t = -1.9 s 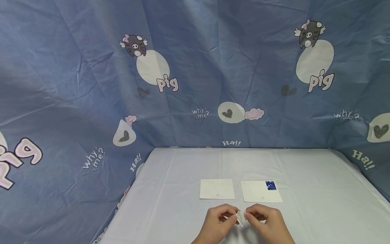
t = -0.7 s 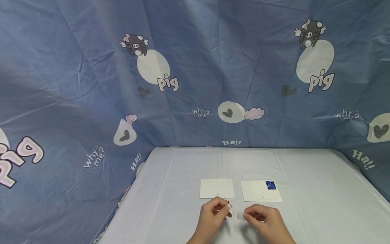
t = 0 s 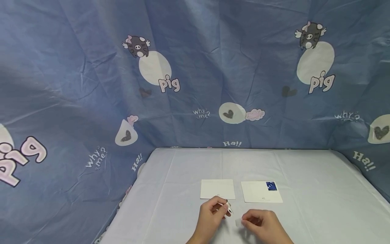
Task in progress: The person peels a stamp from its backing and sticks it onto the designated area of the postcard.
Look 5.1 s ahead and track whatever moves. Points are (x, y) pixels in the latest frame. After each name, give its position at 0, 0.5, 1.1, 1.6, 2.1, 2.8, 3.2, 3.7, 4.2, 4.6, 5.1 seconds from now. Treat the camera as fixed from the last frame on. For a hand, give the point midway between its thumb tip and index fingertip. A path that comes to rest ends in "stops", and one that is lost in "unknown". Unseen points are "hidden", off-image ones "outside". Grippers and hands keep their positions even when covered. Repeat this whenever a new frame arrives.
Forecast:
blue postage stamp: (227, 207) (227, 206) (227, 207) (233, 213) (239, 218) (243, 217) (244, 216) (243, 215) (242, 212) (238, 210) (233, 200)
translucent white stamp backing: (239, 223) (239, 231) (244, 231) stops
left hand: (225, 205) (225, 205) (225, 205) (231, 211) (236, 216) (237, 218) (238, 217) (236, 216) (235, 212) (230, 209) (227, 201)
right hand: (237, 222) (238, 231) (241, 226) (240, 215) (237, 216) (241, 212) (243, 213) (242, 211) (239, 210) (235, 208) (235, 196)

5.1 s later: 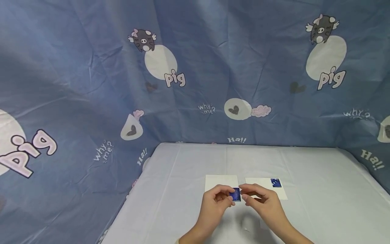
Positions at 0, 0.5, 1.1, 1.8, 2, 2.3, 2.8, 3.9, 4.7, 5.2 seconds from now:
blue postage stamp: (235, 195) (234, 193) (237, 185) (235, 176) (233, 175) (232, 175) (232, 176) (232, 179) stops
left hand: (230, 195) (229, 192) (223, 186) (204, 176) (204, 176) (203, 176) (203, 179) (205, 183) stops
right hand: (237, 191) (233, 191) (235, 185) (233, 174) (231, 174) (230, 174) (230, 174) (229, 177) stops

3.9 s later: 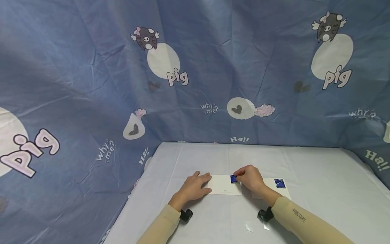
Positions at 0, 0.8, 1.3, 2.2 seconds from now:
right hand: (232, 177) (230, 178) (231, 180) (231, 187)

